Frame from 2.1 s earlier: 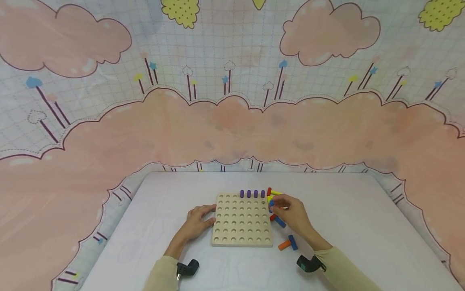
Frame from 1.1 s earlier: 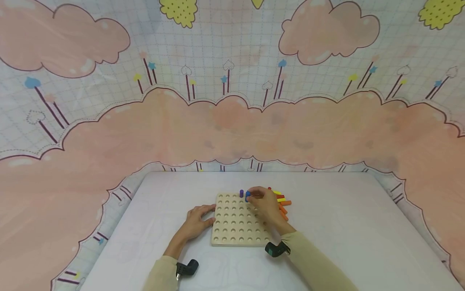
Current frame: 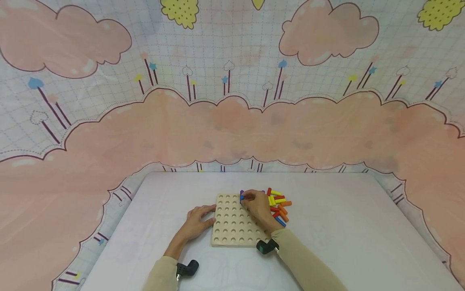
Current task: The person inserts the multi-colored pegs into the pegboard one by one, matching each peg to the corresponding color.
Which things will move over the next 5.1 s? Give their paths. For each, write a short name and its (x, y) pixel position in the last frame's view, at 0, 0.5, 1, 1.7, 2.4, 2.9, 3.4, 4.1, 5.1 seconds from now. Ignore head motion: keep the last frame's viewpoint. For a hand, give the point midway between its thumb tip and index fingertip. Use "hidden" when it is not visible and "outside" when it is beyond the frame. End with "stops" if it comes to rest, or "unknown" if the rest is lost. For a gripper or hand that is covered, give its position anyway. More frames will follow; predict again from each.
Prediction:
blue peg: (293, 241) (293, 241) (293, 241) (293, 241) (293, 241) (293, 241) (293, 241) (295, 230) (275, 202)
right hand: (237, 198) (240, 194) (252, 196) (273, 211) (284, 226) (286, 235) (286, 238) (289, 227) (268, 203)

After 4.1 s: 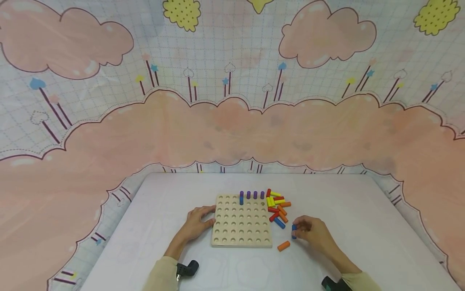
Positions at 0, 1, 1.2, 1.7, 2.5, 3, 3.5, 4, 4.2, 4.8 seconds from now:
blue peg: (294, 231) (274, 204) (269, 202) (257, 198) (250, 200) stops
right hand: (288, 229) (268, 204) (263, 202) (253, 197) (244, 199) (245, 198) (248, 195) (261, 198) (268, 203) (281, 218)

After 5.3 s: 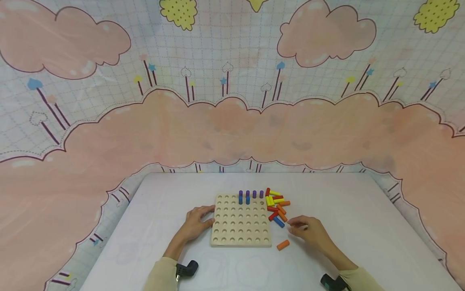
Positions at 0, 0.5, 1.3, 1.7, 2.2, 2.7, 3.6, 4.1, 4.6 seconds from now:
blue peg: (279, 222) (279, 222) (278, 223) (281, 224) (282, 214) (272, 205) (258, 200) stops
right hand: (283, 226) (279, 226) (278, 224) (281, 224) (279, 212) (270, 202) (255, 196) (252, 196) (251, 198)

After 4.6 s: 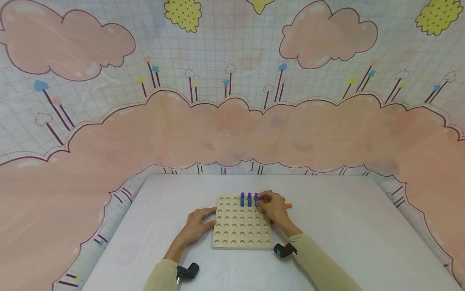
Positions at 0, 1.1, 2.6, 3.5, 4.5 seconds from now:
right hand: (253, 200) (271, 196) (286, 204) (288, 205) (283, 199)

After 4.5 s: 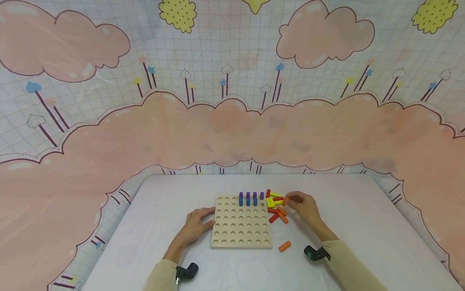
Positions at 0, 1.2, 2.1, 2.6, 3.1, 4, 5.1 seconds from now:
orange peg: (286, 201) (264, 200) (248, 203) (242, 208) stops
right hand: (282, 199) (260, 198) (244, 201) (237, 205) (236, 206) (262, 210) (283, 243)

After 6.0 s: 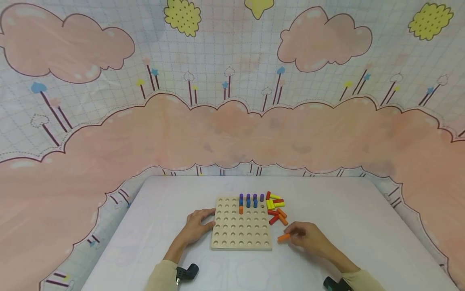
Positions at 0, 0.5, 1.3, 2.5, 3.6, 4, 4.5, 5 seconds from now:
orange peg: (284, 238) (282, 221) (264, 207) (249, 208) stops
right hand: (282, 236) (275, 217) (259, 205) (245, 207) (259, 201) (269, 200) (279, 204) (277, 210)

